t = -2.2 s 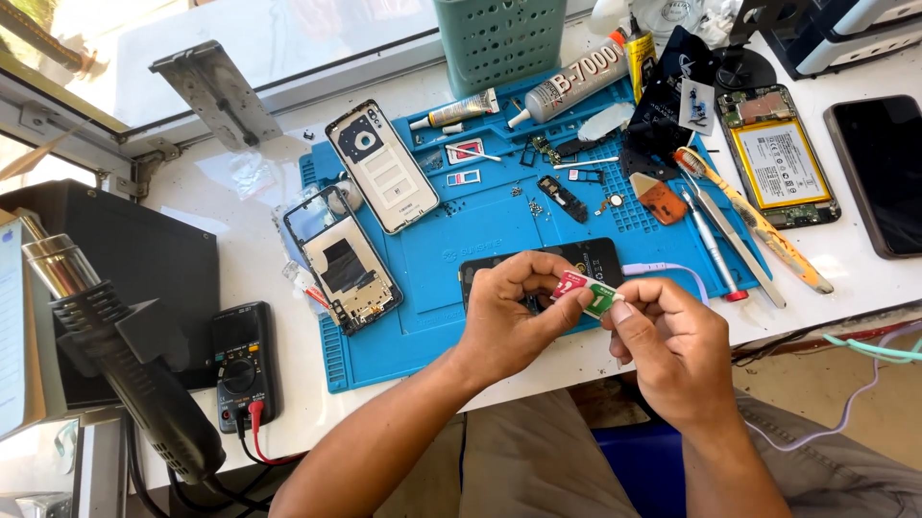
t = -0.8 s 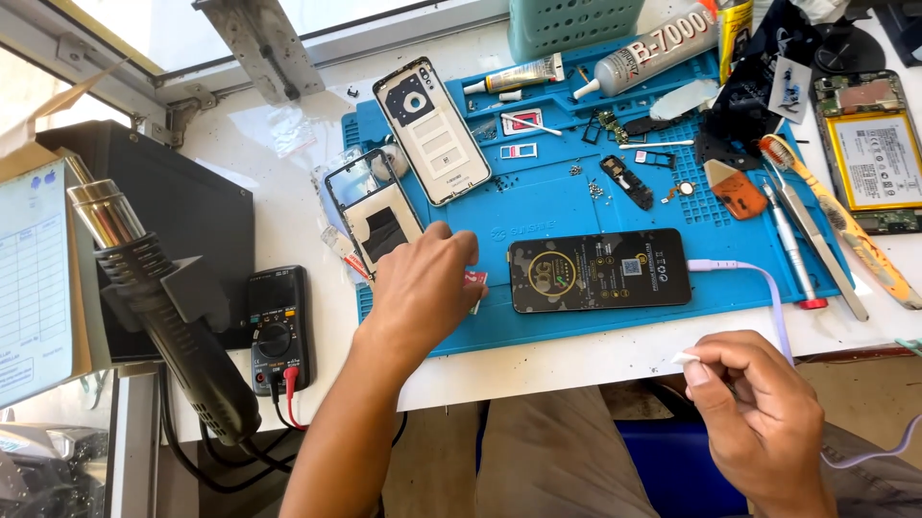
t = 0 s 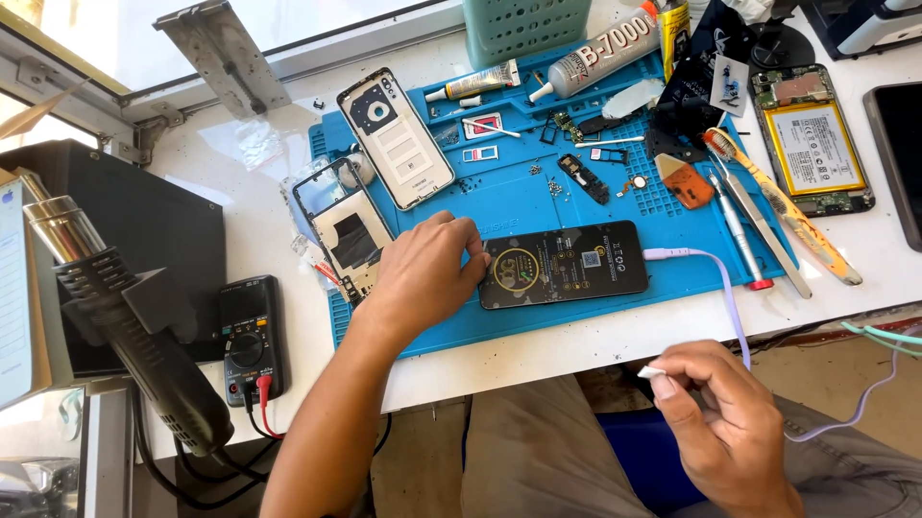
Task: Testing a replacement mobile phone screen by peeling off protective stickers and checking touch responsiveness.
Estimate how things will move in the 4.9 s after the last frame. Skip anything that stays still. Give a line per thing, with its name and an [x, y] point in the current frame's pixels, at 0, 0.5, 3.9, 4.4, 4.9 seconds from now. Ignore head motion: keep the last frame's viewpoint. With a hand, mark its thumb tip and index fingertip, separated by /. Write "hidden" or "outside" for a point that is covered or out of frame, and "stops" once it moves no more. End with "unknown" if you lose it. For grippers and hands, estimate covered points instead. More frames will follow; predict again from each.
small white cleaning wipe: [650, 371] [509, 265] hidden hidden hidden
printed screen protective film: [563, 265] [592, 253] hidden hidden hidden
left hand: [482, 253]/[472, 262] [487, 270]/[488, 274] [492, 318]/[488, 240] stops
right hand: [663, 380]/[653, 370] [522, 262]/[519, 277] unknown

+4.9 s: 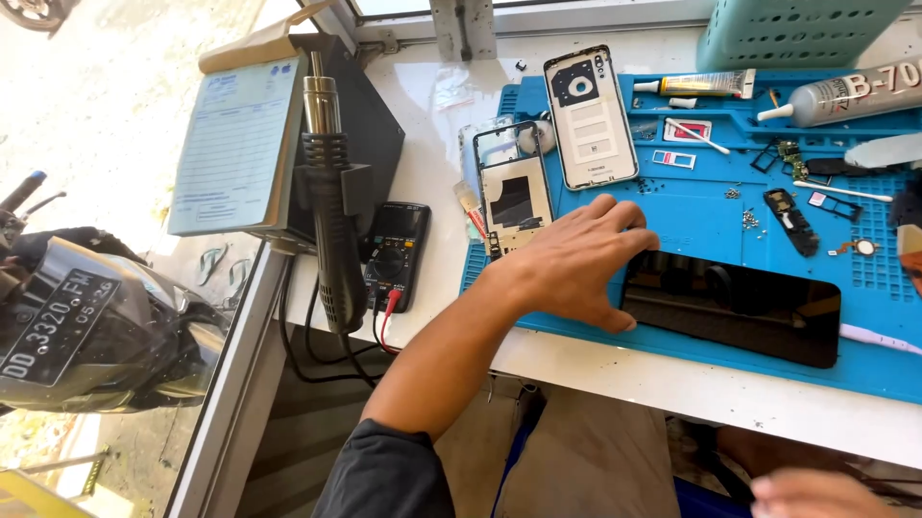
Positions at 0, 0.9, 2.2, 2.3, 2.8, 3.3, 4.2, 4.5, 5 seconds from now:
small white cleaning wipe: hidden [741, 341] [800, 358] [809, 354] [782, 328] [657, 293] [651, 298] [659, 297] [663, 320]
left hand: [628, 332]/[648, 251] [631, 333]/[657, 243] [670, 325]/[657, 242] [672, 328]/[652, 245] [630, 339]/[660, 240] [634, 337]/[648, 255] [624, 348]/[650, 257] [621, 346]/[651, 256] [621, 356]/[655, 255]

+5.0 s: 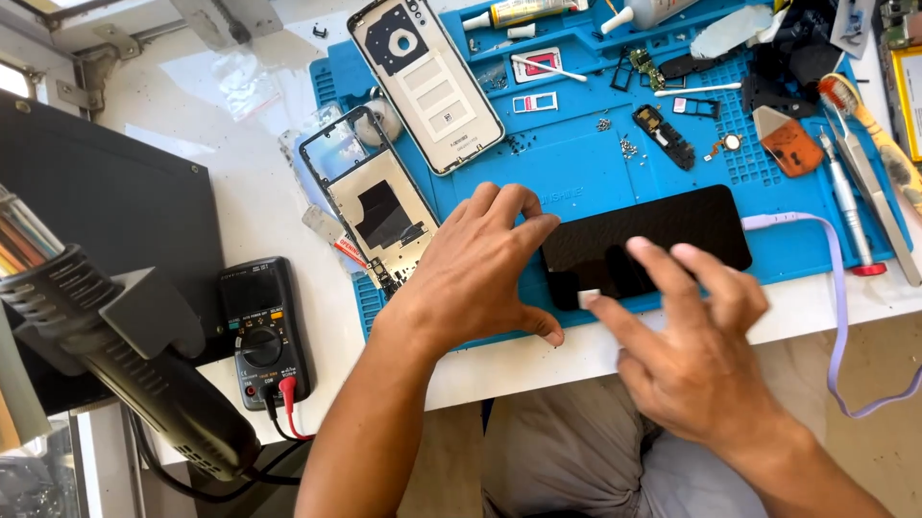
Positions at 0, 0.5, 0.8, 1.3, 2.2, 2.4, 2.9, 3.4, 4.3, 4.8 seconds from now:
small white cleaning wipe: [588, 298] [652, 285] [573, 293] [591, 286] [592, 292] [696, 270] [745, 256] [628, 283] [610, 278] [711, 265]
left hand: [561, 349]/[555, 227] [563, 342]/[556, 219] [566, 329]/[557, 225] stops
right hand: [633, 332]/[589, 297] [689, 330]/[652, 290] [618, 341]/[579, 297] [636, 337]/[603, 288] [634, 348]/[601, 294] [732, 328]/[701, 274] [781, 327]/[745, 262] [664, 343]/[638, 282] [614, 344]/[613, 279] [721, 314]/[706, 266]

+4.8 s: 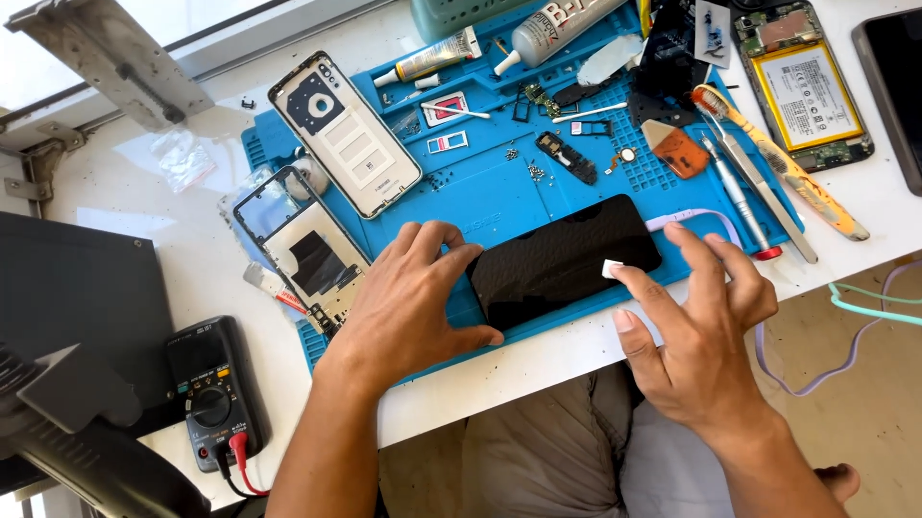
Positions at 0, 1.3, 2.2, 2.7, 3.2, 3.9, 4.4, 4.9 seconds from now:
small white cleaning wipe: [612, 269] [534, 275] [526, 268] [490, 314] [576, 276] [547, 300] [640, 243] [590, 279]
right hand: [624, 313]/[611, 271] [542, 329]/[536, 274] [531, 319]/[522, 267] [508, 365]/[490, 318] [580, 330]/[571, 277] [560, 352]/[547, 298] [651, 292]/[639, 250] [606, 333]/[590, 278]

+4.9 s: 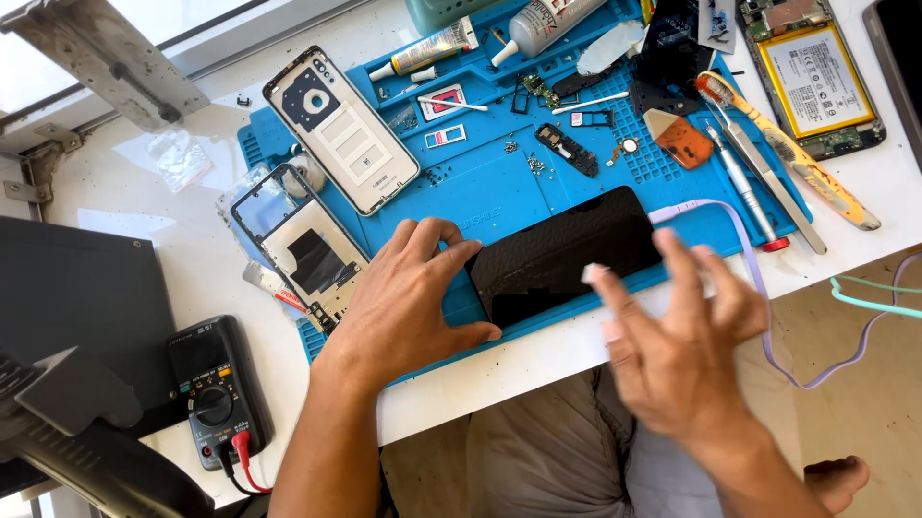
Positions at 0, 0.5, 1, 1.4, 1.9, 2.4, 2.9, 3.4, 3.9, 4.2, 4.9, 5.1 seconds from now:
small white cleaning wipe: [592, 273] [646, 233] [612, 209] [486, 274] [598, 226] [543, 229] [571, 230] [591, 226] [622, 192] [560, 219] [565, 230] [613, 205]
right hand: [609, 328]/[592, 272] [659, 283]/[646, 239] [609, 257]/[605, 217] [496, 322]/[484, 275] [611, 270]/[597, 233] [554, 273]/[543, 233] [587, 275]/[568, 237] [605, 269]/[592, 234] [633, 232]/[620, 204] [560, 264]/[558, 224] [578, 275]/[562, 237] [628, 249]/[614, 217]

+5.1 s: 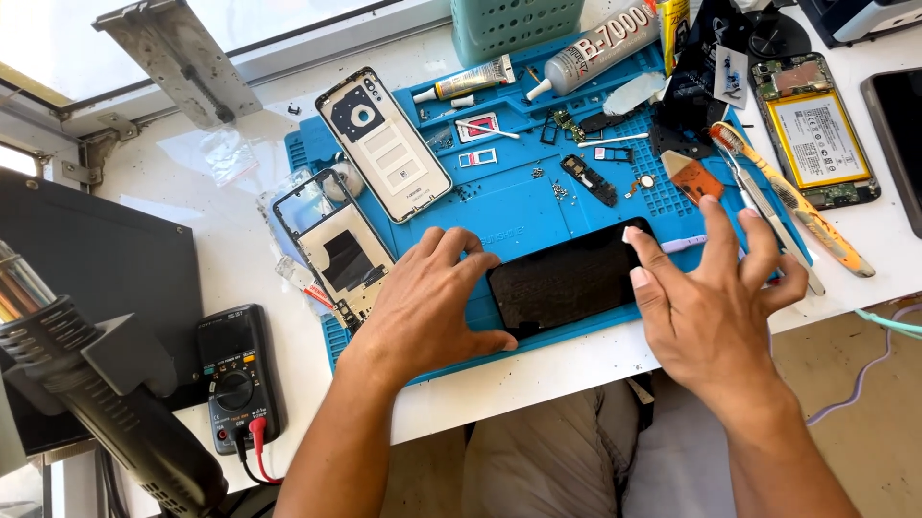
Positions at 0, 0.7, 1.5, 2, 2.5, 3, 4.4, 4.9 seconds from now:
small white cleaning wipe: [631, 233] [637, 242] [496, 272] [507, 293] [507, 297] [509, 298] [523, 317] [502, 271]
left hand: [515, 346]/[494, 262] [516, 346]/[489, 263] [510, 341]/[480, 277] stops
right hand: [643, 274]/[631, 245] [642, 283]/[633, 252] [506, 315]/[495, 279] [528, 327]/[517, 298] [530, 333]/[519, 304] [525, 337]/[511, 301] [534, 361]/[521, 321] [508, 317]/[499, 278]

